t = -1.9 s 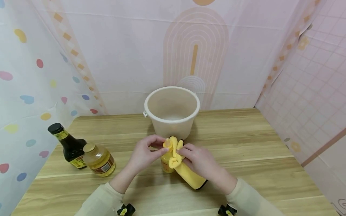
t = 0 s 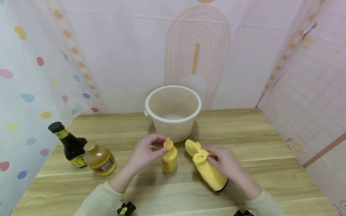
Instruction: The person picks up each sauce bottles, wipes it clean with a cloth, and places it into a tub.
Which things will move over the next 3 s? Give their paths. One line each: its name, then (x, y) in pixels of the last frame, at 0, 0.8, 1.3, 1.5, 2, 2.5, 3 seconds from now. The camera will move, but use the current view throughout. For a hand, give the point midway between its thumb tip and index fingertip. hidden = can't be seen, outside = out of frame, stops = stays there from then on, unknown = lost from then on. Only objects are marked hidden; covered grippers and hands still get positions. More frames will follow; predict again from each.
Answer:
yellow cloth with black trim: (207, 169) (215, 173) (213, 175) stops
right hand: (196, 153) (202, 158) (197, 162) stops

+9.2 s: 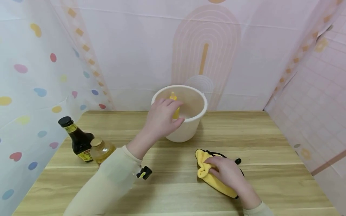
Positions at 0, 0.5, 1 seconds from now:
left hand: (175, 111) (163, 124) (144, 129)

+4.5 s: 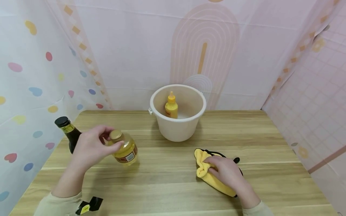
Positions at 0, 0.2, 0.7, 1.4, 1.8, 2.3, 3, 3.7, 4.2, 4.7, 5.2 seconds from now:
yellow cloth with black trim: (212, 178) (213, 178) (212, 178) (212, 178) (213, 178) (212, 178) (214, 173) (198, 158) (185, 157) (180, 158) (181, 159)
clear bottle of golden liquid with gold cap: (124, 148) (133, 147) (153, 149) (167, 154) (168, 156) (169, 156) (169, 157) (169, 156) (168, 157) stops
left hand: (113, 138) (123, 137) (144, 139) (160, 144) (162, 146) (162, 147) (152, 139) (159, 141) (161, 142) stops
right hand: (198, 165) (198, 165) (198, 165) (198, 165) (198, 165) (197, 165) (201, 159) (193, 146) (178, 145) (171, 147) (173, 148)

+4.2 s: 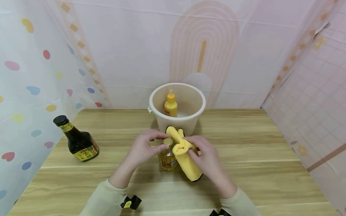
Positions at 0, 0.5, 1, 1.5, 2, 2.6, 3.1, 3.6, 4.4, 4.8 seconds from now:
yellow cloth with black trim: (185, 156) (179, 157) (180, 158) (181, 158) (182, 160) (185, 167) (188, 175) (188, 175) (194, 171) (191, 152)
right hand: (178, 144) (170, 146) (172, 147) (174, 149) (177, 152) (177, 157) (176, 161) (175, 163) (182, 155) (183, 139)

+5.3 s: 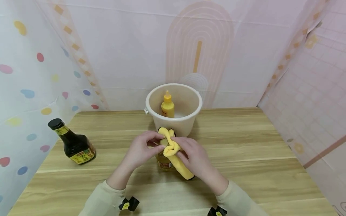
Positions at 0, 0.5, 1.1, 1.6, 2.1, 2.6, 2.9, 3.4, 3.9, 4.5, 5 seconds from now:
yellow cloth with black trim: (176, 156) (177, 157) (180, 160) (181, 161) (184, 167) (187, 172) (187, 174) (188, 174) (191, 166) (185, 157) (180, 158)
right hand: (166, 144) (167, 145) (169, 147) (173, 150) (174, 155) (174, 158) (174, 161) (174, 161) (181, 150) (177, 143) (169, 147)

